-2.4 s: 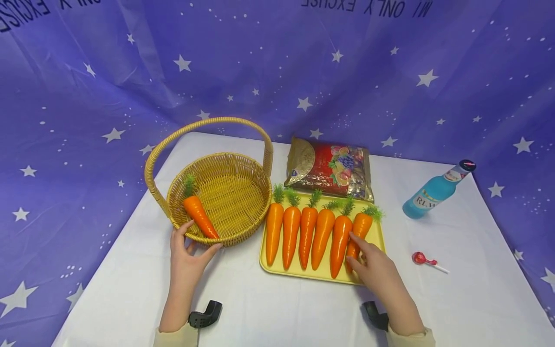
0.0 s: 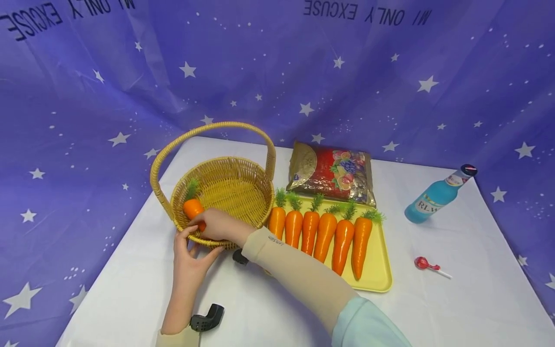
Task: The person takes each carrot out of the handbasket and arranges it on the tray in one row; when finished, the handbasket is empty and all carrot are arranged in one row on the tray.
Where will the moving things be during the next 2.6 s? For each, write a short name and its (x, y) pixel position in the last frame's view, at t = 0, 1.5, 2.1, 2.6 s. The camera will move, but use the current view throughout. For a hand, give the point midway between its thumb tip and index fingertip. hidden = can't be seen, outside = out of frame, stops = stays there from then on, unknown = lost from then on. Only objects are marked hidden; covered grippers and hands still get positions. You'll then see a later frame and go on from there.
orange toy carrot: (198, 216) (293, 210) (392, 243) (381, 247)
right hand: (193, 231) (288, 224) (383, 247) (371, 251)

